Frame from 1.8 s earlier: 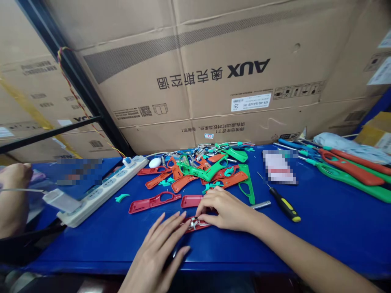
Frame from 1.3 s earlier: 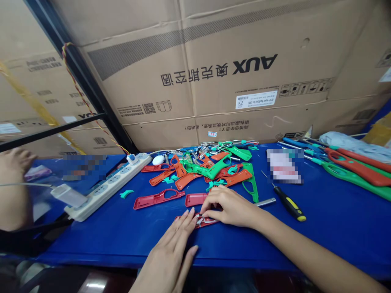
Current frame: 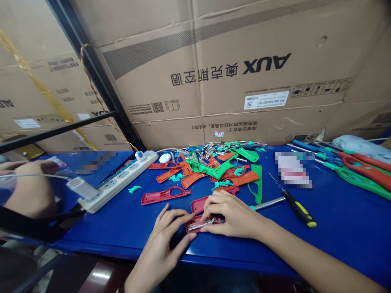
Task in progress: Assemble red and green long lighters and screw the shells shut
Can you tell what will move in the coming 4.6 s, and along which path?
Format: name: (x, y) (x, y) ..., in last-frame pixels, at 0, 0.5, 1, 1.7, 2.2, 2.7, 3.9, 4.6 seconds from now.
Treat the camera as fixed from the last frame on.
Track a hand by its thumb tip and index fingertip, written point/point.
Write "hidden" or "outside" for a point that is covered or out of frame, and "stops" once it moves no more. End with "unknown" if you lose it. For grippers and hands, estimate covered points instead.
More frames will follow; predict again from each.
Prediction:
red lighter body with mechanism and metal tube: (211, 221) (214, 219) (201, 219) (206, 218) (208, 217) (208, 217) (209, 218) (204, 217)
green plastic trigger: (175, 178) (175, 178) (175, 178) (175, 178) (171, 180) (194, 204) (211, 209) (208, 212)
left hand: (193, 234)/(196, 217) (209, 263)/(214, 227) (183, 257)/(194, 228) (185, 224)/(194, 210) (172, 182)/(173, 178) (197, 208)/(200, 203) (196, 228)/(201, 212) (194, 230)/(201, 215)
right hand: (203, 231)/(204, 224) (208, 205)/(211, 207) (214, 192)/(215, 195) (217, 191)/(216, 193) (223, 177)/(223, 186) (209, 207)/(207, 203) (222, 211)/(214, 213) (220, 215)/(212, 220)

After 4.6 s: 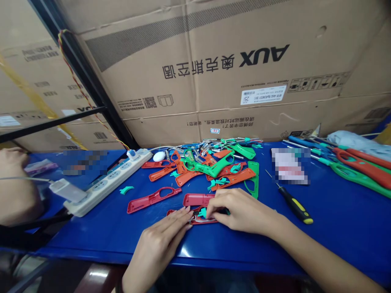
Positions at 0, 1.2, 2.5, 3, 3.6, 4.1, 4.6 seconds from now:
red lighter body with mechanism and metal tube: (199, 217) (197, 219) (197, 230) (198, 232) (199, 229) (200, 226) (201, 217)
green plastic trigger: (203, 213) (200, 215) (202, 222) (203, 225) (203, 225) (202, 221) (206, 213)
right hand: (216, 215)/(208, 220) (216, 217)/(207, 225) (227, 239)/(223, 252) (220, 231)/(215, 241) (221, 234)/(205, 227) (220, 241)/(202, 227) (219, 218)/(214, 219)

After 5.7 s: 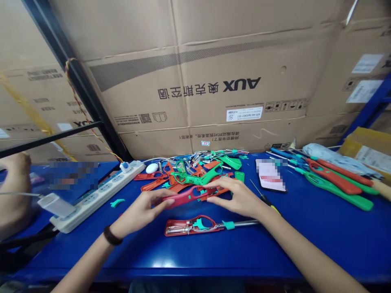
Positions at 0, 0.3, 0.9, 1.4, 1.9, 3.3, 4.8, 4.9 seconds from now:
red lighter cover shell with green switch: (191, 195) (187, 212) (192, 223) (194, 223) (189, 212) (189, 220) stops
green plastic trigger: (200, 225) (200, 225) (200, 225) (200, 225) (200, 225) (199, 217) stops
left hand: (175, 202)/(181, 200) (170, 216)/(176, 212) (179, 237)/(184, 221) (180, 237)/(185, 219) (175, 225)/(180, 209) (180, 231)/(185, 215) stops
right hand: (211, 200)/(206, 189) (210, 211)/(202, 205) (217, 227)/(210, 224) (222, 227)/(212, 224) (221, 221)/(216, 214) (210, 224)/(208, 227) (213, 220)/(206, 218) (213, 220)/(208, 219)

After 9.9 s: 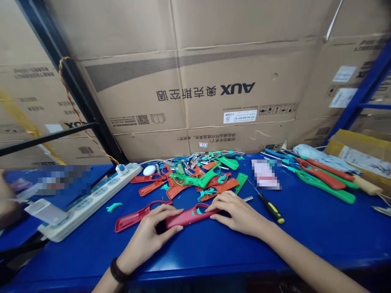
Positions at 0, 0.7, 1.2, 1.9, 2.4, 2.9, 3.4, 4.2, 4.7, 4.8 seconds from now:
left hand: (181, 225)/(184, 211) (177, 229)/(183, 214) (177, 230)/(183, 215) (177, 229)/(183, 214) (177, 229)/(183, 215) (179, 232)/(185, 216) (184, 230)/(189, 214) (183, 233)/(190, 217) stops
right hand: (212, 216)/(207, 212) (210, 216)/(206, 216) (211, 218)/(207, 217) (211, 218)/(207, 216) (210, 220)/(206, 219) (209, 220)/(206, 218) (209, 222)/(203, 213) (211, 225)/(210, 219) (212, 219)/(209, 218) (212, 219)/(209, 216)

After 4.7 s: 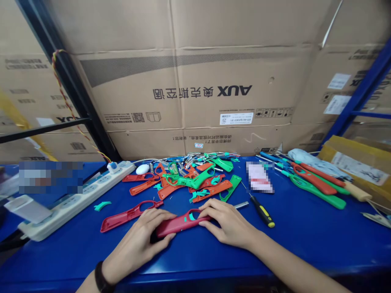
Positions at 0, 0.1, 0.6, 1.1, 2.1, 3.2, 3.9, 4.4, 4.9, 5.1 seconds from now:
red lighter body with mechanism and metal tube: (185, 224) (184, 224) (182, 225) (185, 224) (186, 223) (188, 213) (191, 221) (189, 222) (185, 238) (185, 235)
red lighter cover shell with green switch: (183, 221) (183, 220) (181, 220) (184, 220) (186, 220) (188, 210) (189, 217) (188, 218) (184, 233) (184, 224)
green plastic trigger: (192, 217) (191, 217) (191, 216) (193, 216) (194, 217) hidden (197, 214) (196, 216) (193, 227) hidden
left hand: (172, 234)/(177, 219) (172, 234)/(177, 219) (173, 234)/(178, 209) (168, 237)/(173, 214) (168, 235)/(174, 215) (175, 215)/(180, 210) (174, 228)/(180, 213) (172, 230)/(180, 214) (166, 251)/(173, 238) (169, 245)/(177, 226)
right hand: (202, 223)/(199, 221) (202, 222)/(199, 220) (202, 222)/(198, 218) (203, 222)/(199, 220) (204, 224)/(200, 222) (205, 208)/(201, 207) (206, 221)/(203, 219) (204, 224)/(202, 221) (202, 238)/(200, 233) (203, 227)/(201, 224)

